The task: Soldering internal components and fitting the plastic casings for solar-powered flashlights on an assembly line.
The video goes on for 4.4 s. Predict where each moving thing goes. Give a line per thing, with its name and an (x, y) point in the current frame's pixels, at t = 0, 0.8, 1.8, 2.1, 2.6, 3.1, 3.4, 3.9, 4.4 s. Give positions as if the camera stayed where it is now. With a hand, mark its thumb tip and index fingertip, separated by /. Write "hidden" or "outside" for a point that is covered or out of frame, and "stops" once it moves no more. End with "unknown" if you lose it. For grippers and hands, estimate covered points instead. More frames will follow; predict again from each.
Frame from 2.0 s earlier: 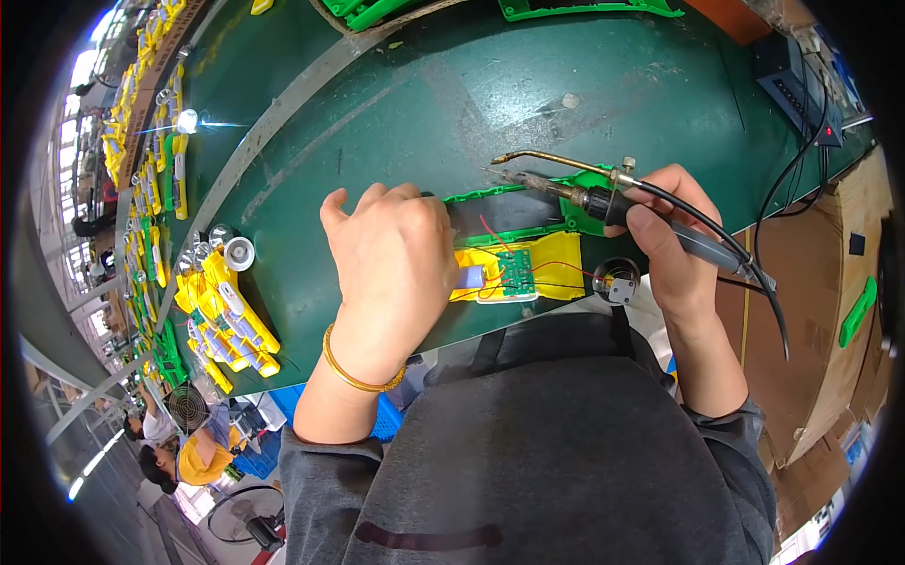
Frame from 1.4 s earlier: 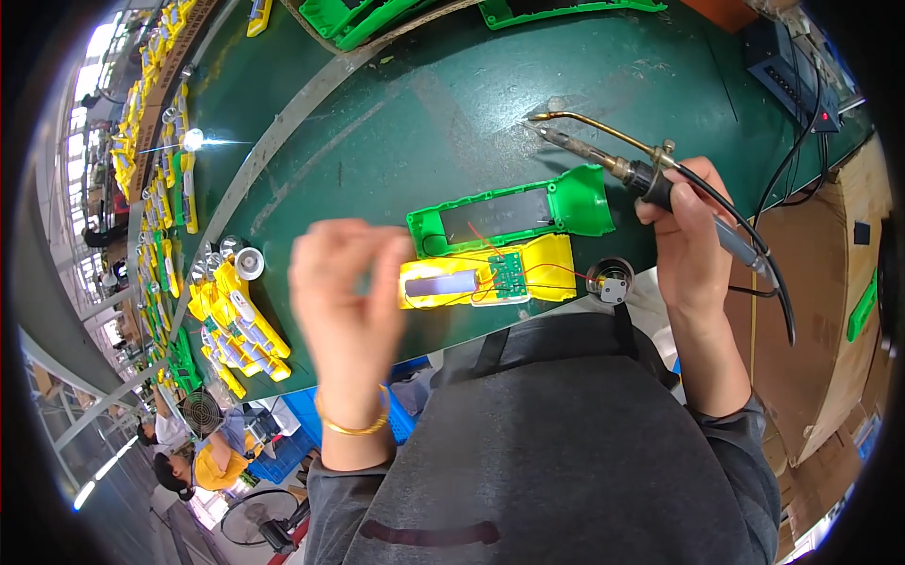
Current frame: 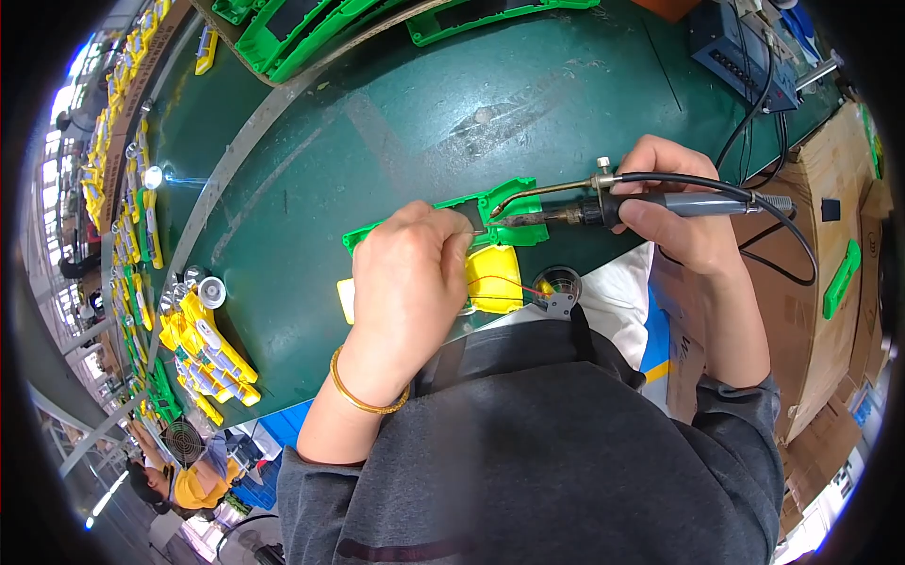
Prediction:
soldering iron with solder feed tube: (601, 210) (579, 199) (609, 195) (617, 178) (628, 169) (636, 168) (628, 156) (631, 160) (657, 167)
green solar flashlight casing: (464, 215) (464, 215) (464, 215) (464, 215) (464, 215) (464, 215) (460, 224) (186, 168) (148, 195)
yellow flashlight body with circuit board: (474, 282) (474, 282) (474, 282) (474, 282) (474, 282) (474, 282) (449, 269) (200, 178) (184, 189)
left hand: (456, 236)/(458, 239) (454, 232)/(453, 240) (457, 229)/(450, 238) (452, 231)/(448, 233) (452, 229)/(452, 229) (397, 215)/(394, 190) (411, 258)/(395, 228) (210, 216)/(180, 202) (192, 117)/(157, 114)
right hand: (617, 210)/(627, 196) (595, 201)/(603, 183) (627, 189)/(631, 174) (635, 179)/(625, 174) (661, 173)/(638, 172) (670, 175)/(650, 176) (661, 161)/(645, 160) (662, 161)/(651, 156) (679, 169)/(674, 169)

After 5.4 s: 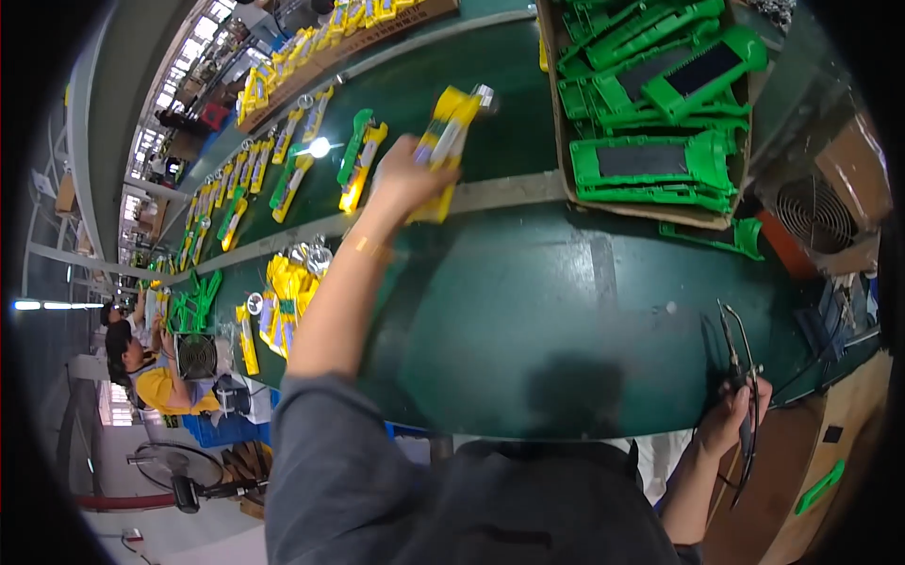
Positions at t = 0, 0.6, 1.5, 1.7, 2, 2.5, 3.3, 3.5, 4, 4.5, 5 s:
soldering iron with solder feed tube: (740, 381) (755, 403) (658, 364) (660, 364) (661, 364) (674, 428) (669, 434) (667, 433) (675, 437) (683, 425) (687, 425)
yellow flashlight body with circuit board: (445, 144) (571, 368) (606, 379) stops
yellow flashlight body with circuit board: (433, 167) (386, 289) stops
left hand: (449, 169)/(422, 155) (547, 395)/(545, 357) (576, 402)/(589, 379) (609, 397)/(618, 391) (609, 391)/(618, 387) (604, 388)/(608, 383) (602, 390)/(607, 387) (603, 390)/(607, 388) (606, 388)/(606, 387) (600, 386)/(604, 381) (601, 384)/(607, 375)
right hand: (745, 385)/(745, 377) (765, 423)/(764, 403) (681, 374)/(672, 367) (682, 371)/(672, 364) (681, 375)/(675, 367) (683, 440)/(691, 430) (671, 448)/(687, 438) (670, 448)/(685, 439) (680, 450)/(694, 438) (688, 439)/(696, 432) (692, 437)/(701, 426)

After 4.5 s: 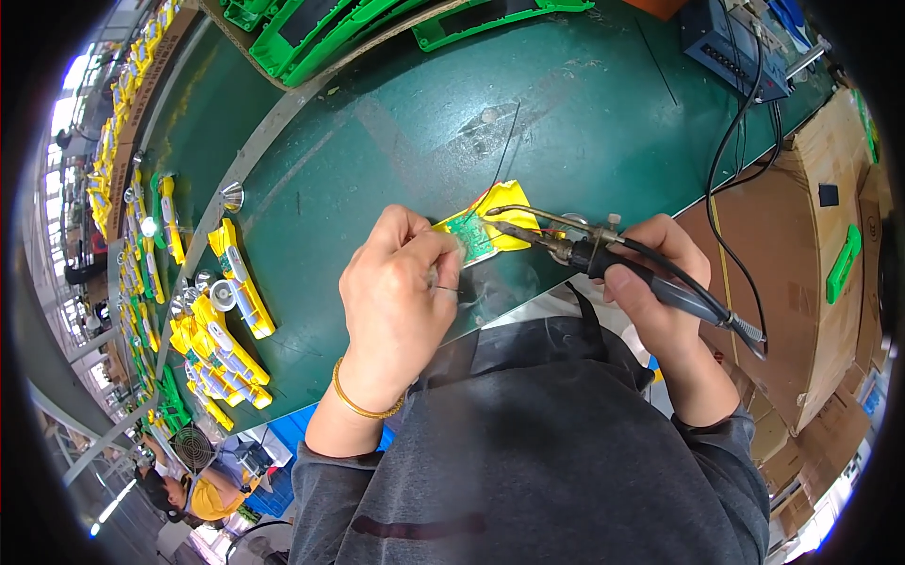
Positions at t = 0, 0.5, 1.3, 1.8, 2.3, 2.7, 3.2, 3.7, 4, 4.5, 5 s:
soldering iron with solder feed tube: (591, 258) (596, 256) (611, 241) (600, 249) (583, 249) (610, 237) (664, 179) (695, 172) (681, 170) (690, 152) (522, 111)
yellow flashlight body with circuit board: (460, 237) (460, 237) (466, 240) (448, 288) stops
green solar flashlight casing: (499, 18) (499, 18) (499, 18) (499, 18) (499, 18) (499, 18) (499, 18) (504, 1) (492, 2) (444, 162) (435, 183)
left hand: (447, 258)/(443, 251) (430, 258)/(424, 245) (457, 267)/(458, 258) (462, 266)/(460, 263) (463, 262)/(458, 266) (463, 262)/(453, 264) (473, 264)/(469, 264) (457, 36)/(457, 28) (446, 50)/(443, 55) (467, 191)/(458, 175) (395, 225)/(390, 218)
right hand: (609, 275)/(620, 259) (610, 270)/(624, 249) (633, 251)/(638, 231) (624, 254)/(634, 230) (610, 261)/(625, 233) (627, 249)/(638, 228) (692, 180)/(677, 177) (725, 174)/(707, 168) (713, 174)/(692, 164) (721, 161)/(696, 147) (564, 104)/(551, 112)

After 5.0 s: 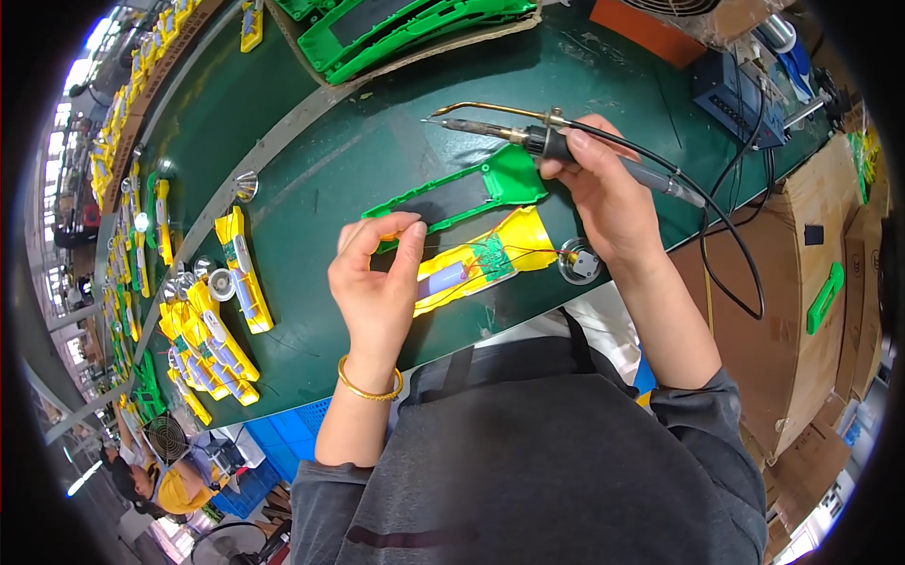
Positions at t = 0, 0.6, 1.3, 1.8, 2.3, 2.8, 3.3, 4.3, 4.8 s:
soldering iron with solder feed tube: (547, 143) (543, 237) (506, 246) (524, 236) (528, 248) (507, 250) (573, 225) (613, 216) (571, 213)
green solar flashlight casing: (460, 198) (468, 241) (469, 241) (469, 241) (469, 241) (469, 241) (469, 241) (469, 241) (479, 245)
left hand: (416, 233)/(413, 225) (408, 265)/(408, 266) (404, 259)/(405, 262) (403, 259)/(404, 263) (404, 258)/(404, 262) (406, 257)/(404, 260) (405, 256)/(405, 260) (349, 247)/(342, 238) (487, 283)/(492, 269)
right hand: (585, 141)/(572, 146) (566, 239)/(568, 224) (519, 250)/(533, 236) (536, 241)/(547, 231) (548, 255)/(558, 238) (525, 254)/(535, 238) (588, 225)/(587, 217) (640, 215)/(625, 209) (606, 214)/(585, 207)

